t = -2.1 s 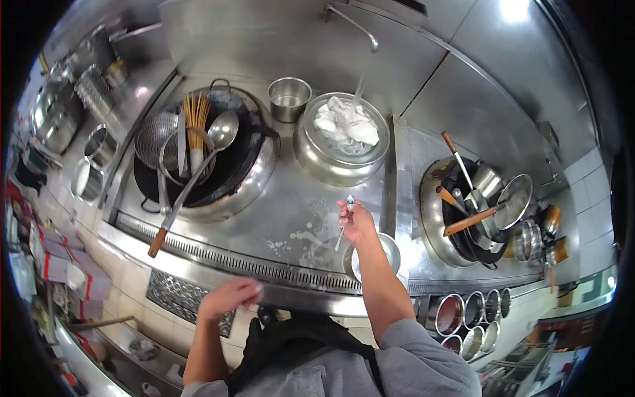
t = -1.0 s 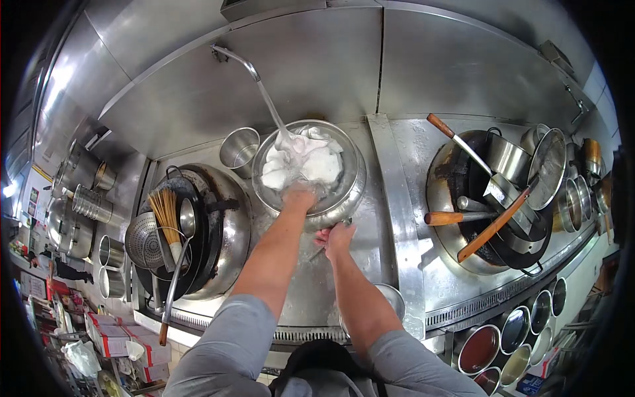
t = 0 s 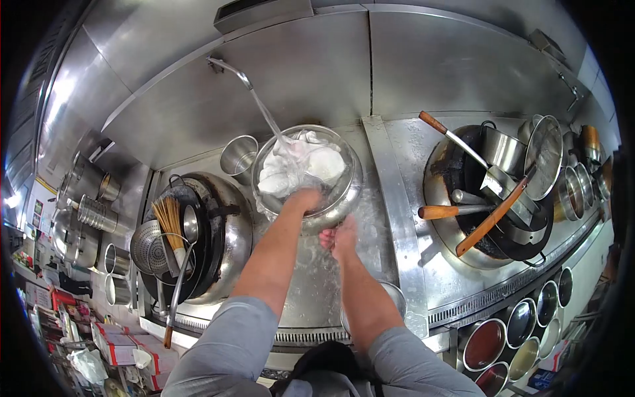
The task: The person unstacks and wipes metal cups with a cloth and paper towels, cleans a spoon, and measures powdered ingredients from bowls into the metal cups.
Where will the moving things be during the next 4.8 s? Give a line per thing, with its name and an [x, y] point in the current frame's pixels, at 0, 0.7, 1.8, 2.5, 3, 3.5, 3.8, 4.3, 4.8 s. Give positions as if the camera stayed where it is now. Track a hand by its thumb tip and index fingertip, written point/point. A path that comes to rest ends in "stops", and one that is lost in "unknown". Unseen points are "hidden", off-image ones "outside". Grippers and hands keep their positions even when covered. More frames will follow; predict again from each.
long metal spoon: hidden hidden [244, 310] [235, 315] [286, 391] outside outside outside outside
left hand: [320, 198]/[314, 200] [253, 337]/[246, 327] [235, 329]/[242, 332] [222, 331]/[223, 328] [268, 358]/[269, 357] outside outside outside outside
right hand: [350, 216]/[331, 223] [301, 196]/[306, 192] [245, 280]/[253, 291] [290, 329]/[276, 311] outside unknown

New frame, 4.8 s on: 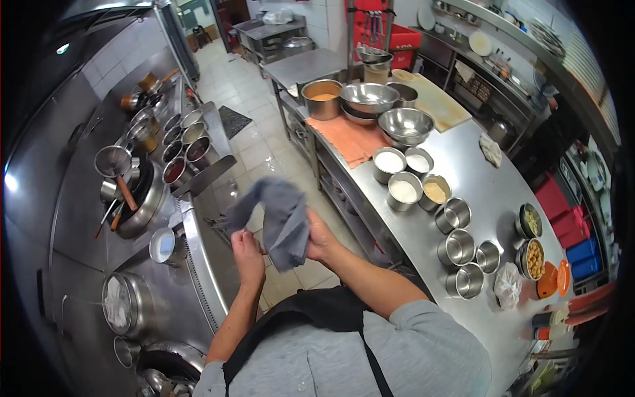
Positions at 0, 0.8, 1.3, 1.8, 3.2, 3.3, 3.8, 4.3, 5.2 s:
long metal spoon: [238, 213] [257, 253] [249, 215] hidden [250, 228] [250, 235] [234, 244] [253, 230] [287, 206]
gray cloth: [276, 218] [264, 205] [274, 198] [281, 206] [286, 246] [288, 246] [305, 245] [296, 224] hidden
left hand: [248, 233]/[252, 232] [263, 259]/[269, 262] [269, 253]/[275, 255] [275, 253]/[280, 255] [258, 233]/[264, 225] [259, 237]/[266, 230] [231, 230]/[238, 229] [289, 257]/[292, 261] [283, 219]/[290, 223]
right hand: [297, 206]/[280, 205] [283, 209]/[275, 196] [287, 195]/[285, 189] [280, 211]/[276, 203] [290, 253]/[283, 244] [289, 253]/[282, 242] [308, 245]/[301, 239] [293, 239]/[288, 230] outside

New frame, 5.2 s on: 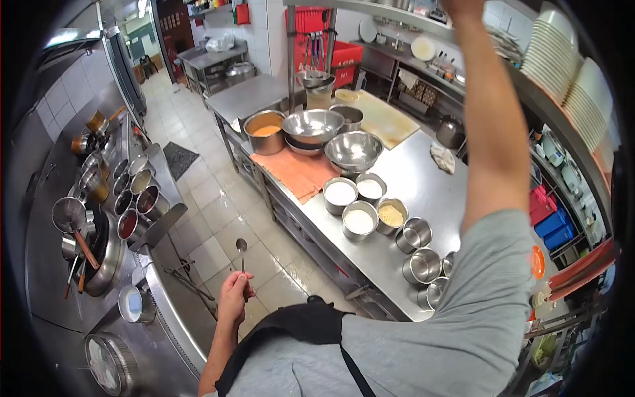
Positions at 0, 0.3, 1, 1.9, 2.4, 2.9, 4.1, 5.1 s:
long metal spoon: [243, 264] [275, 269] [349, 275] hidden hidden [427, 238] stops
gray cloth: hidden hidden [418, 156] [409, 153] [409, 124] [337, 185] hidden hidden

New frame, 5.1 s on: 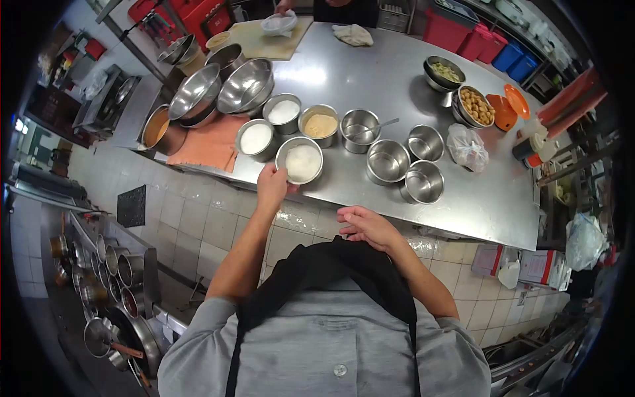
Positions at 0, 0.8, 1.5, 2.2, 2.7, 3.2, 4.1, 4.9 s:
metal cup of off-white granules: [300, 161] [414, 154] [402, 151] [238, 241] [228, 387] outside stops
metal cup of yellow powder: [319, 125] [319, 125] [319, 125] [319, 125] [319, 125] [319, 125] [342, 183] [435, 181]
left hand: [284, 170]/[286, 171] [373, 165]/[368, 173] [367, 164]/[365, 171] [244, 258]/[246, 257] [226, 383]/[224, 386] [207, 265]/[205, 262] [326, 183]/[320, 175] [413, 204]/[412, 195]
right hand: [348, 214]/[340, 212] [420, 151]/[423, 131] [405, 158]/[416, 120] [285, 210]/[281, 185] [275, 238]/[266, 226] [314, 153]/[316, 161] [368, 184]/[364, 190] [439, 183]/[455, 156]

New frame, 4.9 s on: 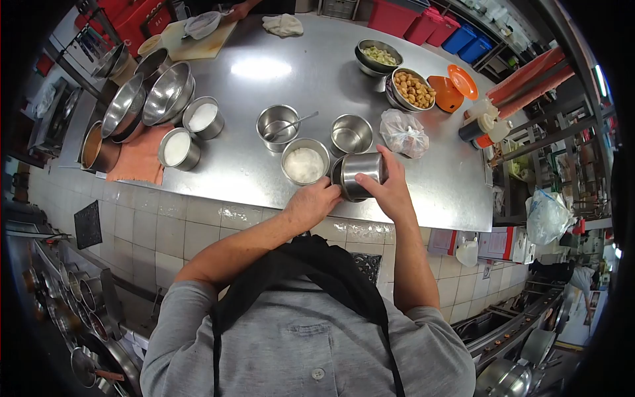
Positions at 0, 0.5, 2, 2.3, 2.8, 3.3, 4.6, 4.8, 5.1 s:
metal cup of yellow powder: [362, 175] [355, 173] [262, 175] [149, 321] [142, 354] [215, 354] hidden hidden outside
left hand: [338, 202]/[336, 193] [336, 198]/[333, 191] [249, 228]/[240, 222] [170, 326]/[166, 328] [162, 355]/[158, 359] [226, 355]/[225, 359] [505, 316]/[505, 315] [498, 292]/[498, 288] [491, 286]/[492, 279]
right hand: [362, 179]/[382, 147] [352, 181]/[371, 145] [286, 167]/[258, 172] [202, 239]/[198, 228] [188, 263]/[186, 259] [222, 322]/[210, 321] unknown

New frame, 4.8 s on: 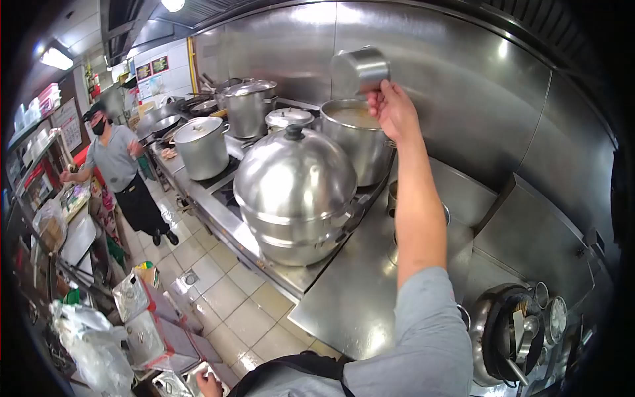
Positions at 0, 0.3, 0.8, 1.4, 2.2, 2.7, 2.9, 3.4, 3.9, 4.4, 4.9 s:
metal cup of yellow powder: [361, 70] [378, 115] [383, 108] [389, 102] [481, 395] hidden hidden hidden hidden [538, 378] [541, 369]
left hand: [212, 372]/[207, 369] [212, 369]/[205, 368] [217, 366]/[208, 364] [222, 376]/[214, 374] [282, 361]/[280, 351] outside outside outside unknown
right hand: [386, 85]/[378, 87] [387, 125]/[383, 120] [393, 118]/[387, 113] [404, 116]/[400, 118] outside unknown

